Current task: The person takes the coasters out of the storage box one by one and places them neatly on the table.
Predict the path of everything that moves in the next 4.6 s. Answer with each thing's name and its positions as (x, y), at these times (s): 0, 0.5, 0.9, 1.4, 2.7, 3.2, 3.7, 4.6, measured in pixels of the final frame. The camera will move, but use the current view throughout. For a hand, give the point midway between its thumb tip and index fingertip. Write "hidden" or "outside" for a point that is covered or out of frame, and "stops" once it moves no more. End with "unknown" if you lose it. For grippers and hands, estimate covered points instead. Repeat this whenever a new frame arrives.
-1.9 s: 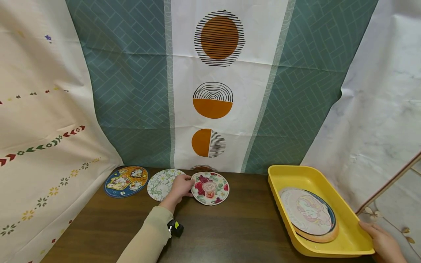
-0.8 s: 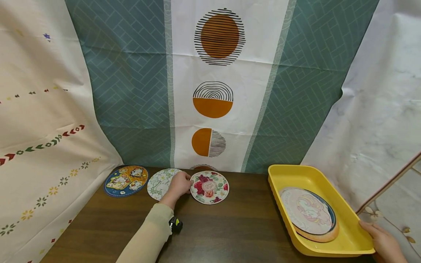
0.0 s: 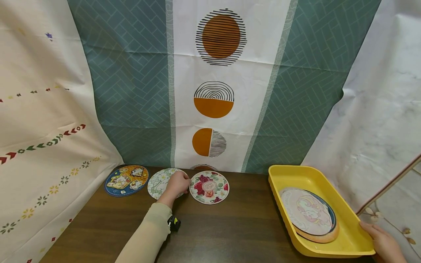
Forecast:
left hand: (188, 182) (191, 179) (201, 177) (214, 177) (248, 183) (262, 186) (276, 191) (290, 194)

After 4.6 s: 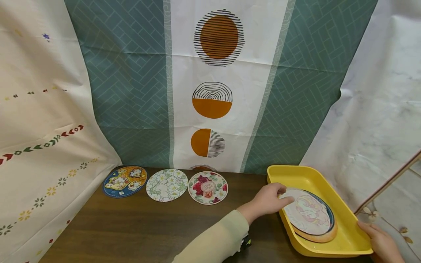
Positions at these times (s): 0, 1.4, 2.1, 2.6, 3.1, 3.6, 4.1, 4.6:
left hand: (289, 194) (297, 207) (294, 214) (291, 216) (291, 213) (291, 203) (292, 207) (297, 210)

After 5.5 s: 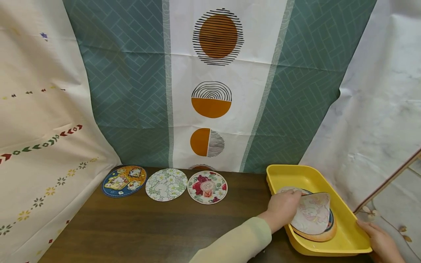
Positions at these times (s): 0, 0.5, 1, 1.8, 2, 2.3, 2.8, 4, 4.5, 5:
pale pink unicorn coaster: (309, 213) (310, 210) (302, 199) (280, 194) (273, 194) (264, 193) (252, 191) (219, 187) (205, 189) (190, 189)
left hand: (298, 201) (298, 195) (285, 186) (262, 187) (255, 187) (247, 185) (234, 184) (204, 179) (190, 183) (173, 184)

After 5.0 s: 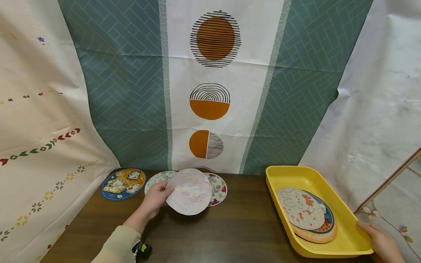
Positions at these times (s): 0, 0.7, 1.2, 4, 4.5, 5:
pale pink unicorn coaster: (189, 191) (167, 195) (152, 201) hidden hidden hidden
left hand: (172, 187) (151, 191) (136, 195) unknown

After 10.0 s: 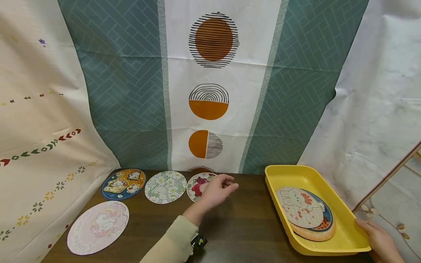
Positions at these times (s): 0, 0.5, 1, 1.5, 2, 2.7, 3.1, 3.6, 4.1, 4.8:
left hand: (234, 184) (248, 185) (259, 187) (272, 189) (284, 191) (294, 200) (299, 206) (298, 213) (293, 217) (291, 215)

